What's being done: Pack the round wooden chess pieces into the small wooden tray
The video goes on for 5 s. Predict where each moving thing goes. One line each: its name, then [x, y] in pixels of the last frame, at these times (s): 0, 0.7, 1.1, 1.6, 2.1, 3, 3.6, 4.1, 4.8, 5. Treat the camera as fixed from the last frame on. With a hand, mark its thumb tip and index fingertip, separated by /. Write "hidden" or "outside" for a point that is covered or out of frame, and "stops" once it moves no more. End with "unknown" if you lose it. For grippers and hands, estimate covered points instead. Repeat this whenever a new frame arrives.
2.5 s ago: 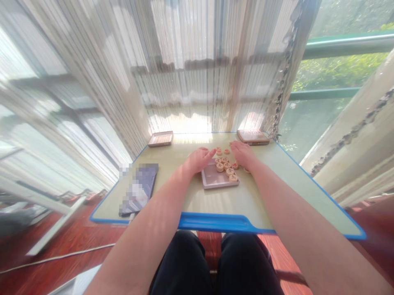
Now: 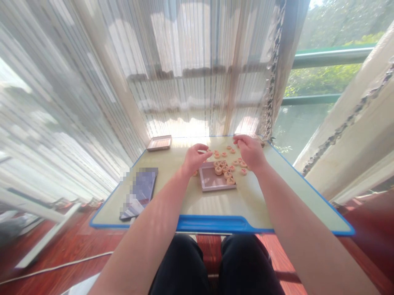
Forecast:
left hand: [212, 152]/[209, 149] [200, 141]/[194, 136] [207, 153]/[207, 147] [197, 152]/[196, 146] [203, 157]/[202, 154] [192, 147]/[188, 146] [195, 145]/[191, 144] [208, 158]/[208, 153] [208, 162]/[211, 159] [206, 160]/[209, 157]
right hand: [241, 141]/[233, 139] [242, 142]/[236, 147] [257, 133]/[245, 142] [230, 150]/[231, 162] [236, 169]/[236, 171] [246, 171]/[249, 159] [232, 159]/[234, 151] [238, 157]/[235, 153] [233, 166]/[229, 160] [230, 164]/[227, 159]

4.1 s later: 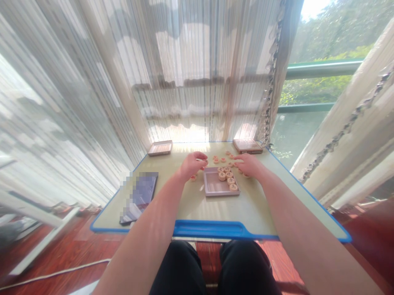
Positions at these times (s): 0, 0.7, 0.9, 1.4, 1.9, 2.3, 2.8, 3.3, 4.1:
round wooden chess piece: hidden [207, 165] [206, 164] [211, 174] [208, 179] [215, 180] [217, 179] stops
left hand: [207, 163]/[207, 159] [207, 168]/[211, 165] [205, 166]/[209, 163] [210, 179]/[212, 174] [203, 179]/[212, 178] [210, 182]/[212, 180] [213, 182]/[215, 183] [215, 180]/[217, 183] [216, 180]/[217, 182]
right hand: [237, 163]/[234, 159] [232, 171]/[228, 166] [229, 169]/[227, 165] [229, 163]/[228, 161] [245, 159]/[239, 153] [246, 157]/[242, 155] [244, 158]/[241, 158] [231, 164]/[231, 163] [232, 159]/[232, 157]

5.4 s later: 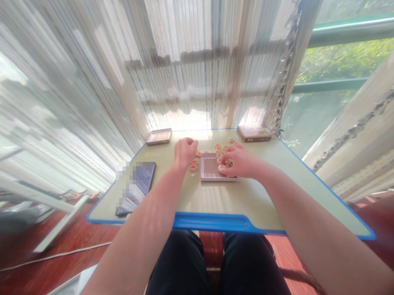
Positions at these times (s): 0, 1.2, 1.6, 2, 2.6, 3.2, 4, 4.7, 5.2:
left hand: [196, 142]/[197, 146] [197, 142]/[198, 147] [217, 159]/[219, 159] [219, 163]/[221, 161] [217, 164]/[219, 164] [218, 163]/[217, 162] [216, 166]/[220, 163] [215, 164]/[219, 161] [219, 164]/[219, 162]
right hand: [223, 170]/[222, 166] [224, 162]/[225, 161] [234, 152]/[231, 152] stops

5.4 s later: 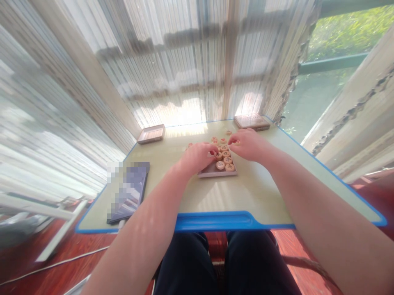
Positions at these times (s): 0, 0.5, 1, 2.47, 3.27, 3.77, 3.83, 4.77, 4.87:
printed brown chess box: [252, 122] [252, 122] [252, 122] [252, 124] [249, 134] [248, 138] [249, 138] [251, 137] [253, 137]
left hand: [214, 157]/[217, 154] [218, 169]/[221, 164] [219, 170]/[219, 166] [191, 143]/[197, 139] [186, 141]/[190, 139] [189, 141]/[194, 139] [189, 141]/[194, 140] [187, 141]/[192, 143] [185, 141]/[189, 143]
right hand: [231, 145]/[229, 146] [232, 145]/[229, 145] [236, 138]/[232, 139] [249, 132]/[246, 134] [236, 144]/[244, 139] [230, 147]/[249, 135] [231, 147]/[248, 134] [236, 142]/[252, 132] [236, 142]/[253, 133]

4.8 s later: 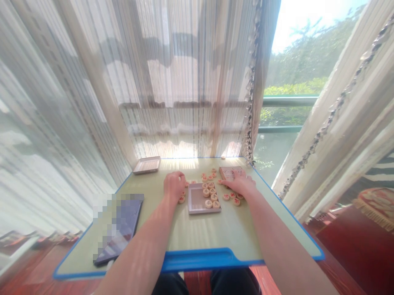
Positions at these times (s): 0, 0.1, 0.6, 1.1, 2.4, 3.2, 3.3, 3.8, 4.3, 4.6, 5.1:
printed brown chess box: [234, 175] [235, 175] [234, 180] [234, 180] [235, 171] [234, 161] stops
round wooden chess piece: [223, 157] [223, 157] [223, 157] [222, 161] hidden hidden hidden [214, 172] [210, 179] [208, 178] [206, 179]
left hand: [181, 176]/[184, 177] [179, 176]/[182, 177] [177, 176]/[180, 176] [177, 176]/[181, 176] [178, 172]/[181, 173] [181, 172]/[181, 173] [181, 172]/[181, 173] [194, 172]/[195, 175] [210, 180]/[209, 184] [208, 180]/[207, 180] [209, 179]/[209, 185]
right hand: [222, 180]/[234, 171] [222, 180]/[235, 172] [226, 158]/[226, 156] [224, 161]/[224, 159] [226, 169]/[226, 168] [227, 160]/[226, 159] [228, 159]/[227, 158] [215, 176]/[212, 169] [210, 185]/[206, 181] [211, 183]/[209, 177] [210, 182]/[205, 178]

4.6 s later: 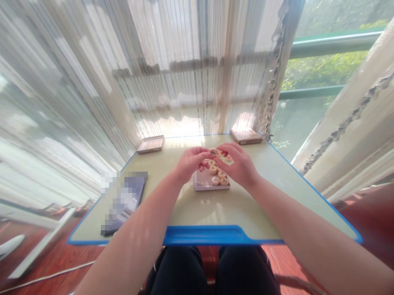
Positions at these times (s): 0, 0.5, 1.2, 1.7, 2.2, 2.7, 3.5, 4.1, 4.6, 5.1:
round wooden chess piece: [214, 152] [212, 153] [212, 154] [201, 158] [202, 172] [205, 174] [204, 175] [205, 174] [207, 176] [212, 177]
left hand: [214, 153]/[213, 154] [215, 152]/[215, 160] [214, 155]/[213, 157] [202, 159]/[200, 162] [201, 174]/[201, 171] [203, 174]/[200, 180] [203, 178]/[202, 179] [202, 177]/[201, 179] [204, 177]/[204, 180] [209, 180]/[214, 180]
right hand: [218, 157]/[215, 151] [217, 157]/[211, 152] [216, 160]/[210, 155] [220, 155]/[217, 150] [228, 148]/[227, 148] [236, 143]/[234, 147] [214, 177]/[213, 178] [215, 180]/[218, 181] [221, 159]/[225, 159] [218, 163]/[222, 162]

